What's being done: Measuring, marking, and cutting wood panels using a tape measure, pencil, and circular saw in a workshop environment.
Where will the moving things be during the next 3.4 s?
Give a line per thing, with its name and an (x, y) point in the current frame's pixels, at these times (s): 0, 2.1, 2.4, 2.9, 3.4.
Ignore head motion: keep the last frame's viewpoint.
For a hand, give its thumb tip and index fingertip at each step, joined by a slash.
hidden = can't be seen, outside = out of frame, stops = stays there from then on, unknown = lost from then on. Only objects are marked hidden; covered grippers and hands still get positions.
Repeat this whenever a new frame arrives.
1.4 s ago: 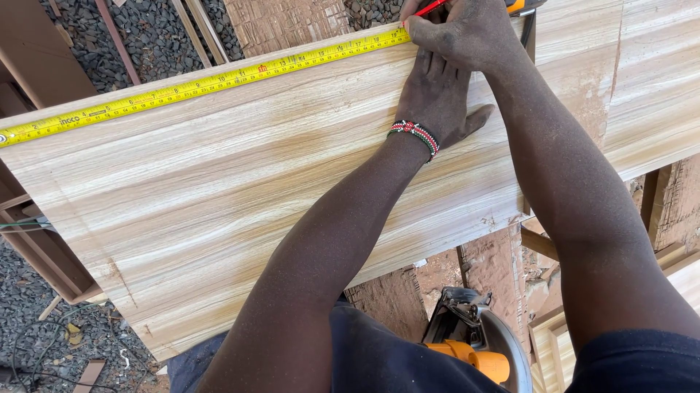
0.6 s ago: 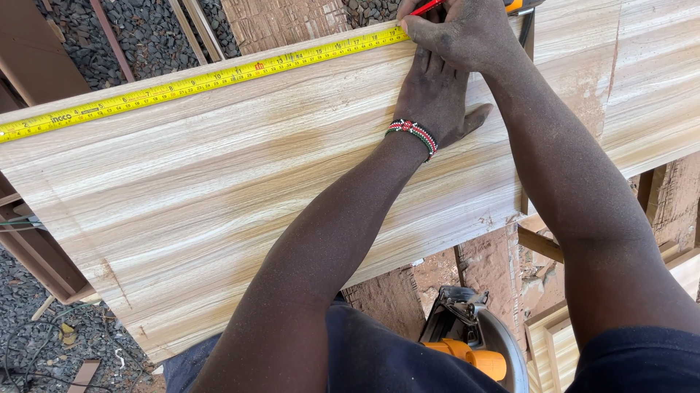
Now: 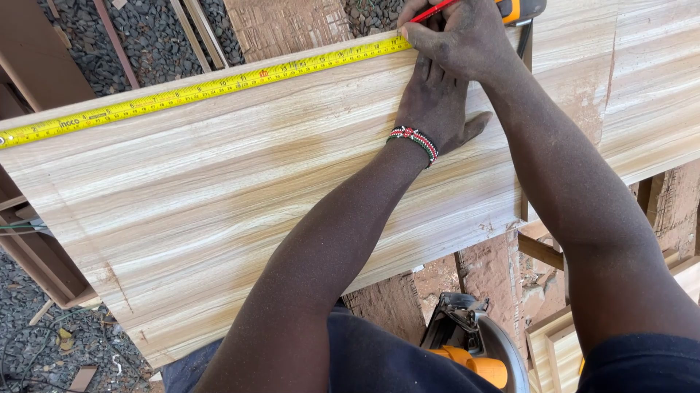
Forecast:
yellow tape measure: (521, 10) (491, 164) (499, 241) (504, 249) (498, 234)
red pencil: (431, 12) (508, 176) (513, 257) (514, 255) (507, 246)
left hand: (492, 113)/(462, 50) (304, 257)/(240, 208) (221, 343)/(165, 304) (217, 342)/(162, 321) (218, 337)/(165, 316)
right hand: (409, 32)/(401, 30) (472, 151)/(482, 159) (482, 237)/(490, 233) (487, 239)/(495, 238) (487, 233)/(493, 228)

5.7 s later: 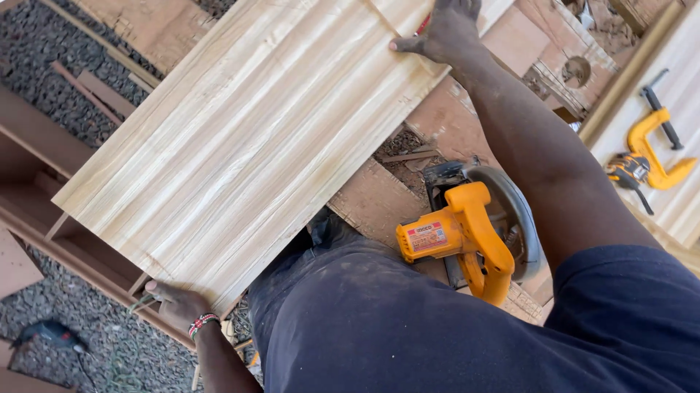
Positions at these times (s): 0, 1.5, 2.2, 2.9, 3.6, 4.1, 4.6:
red pencil: (423, 24) (362, 82) (358, 87) (366, 85) (356, 95) (370, 87) (370, 86)
light wood-grain panel: (252, 142) (200, 209) (200, 209) (206, 214) (201, 222) (212, 215) (210, 216)
left hand: (149, 284)/(184, 299) (335, 160)/(280, 93) (333, 167)/(275, 99) (336, 165)/(279, 101) (319, 167)/(273, 116) (336, 155)/(291, 100) (335, 156)/(290, 100)
right hand: (392, 48)/outside (311, 144)/(355, 71) (310, 147)/(348, 78) (319, 144)/(352, 79) (309, 157)/(345, 85) (321, 144)/(358, 77) (322, 143)/(357, 77)

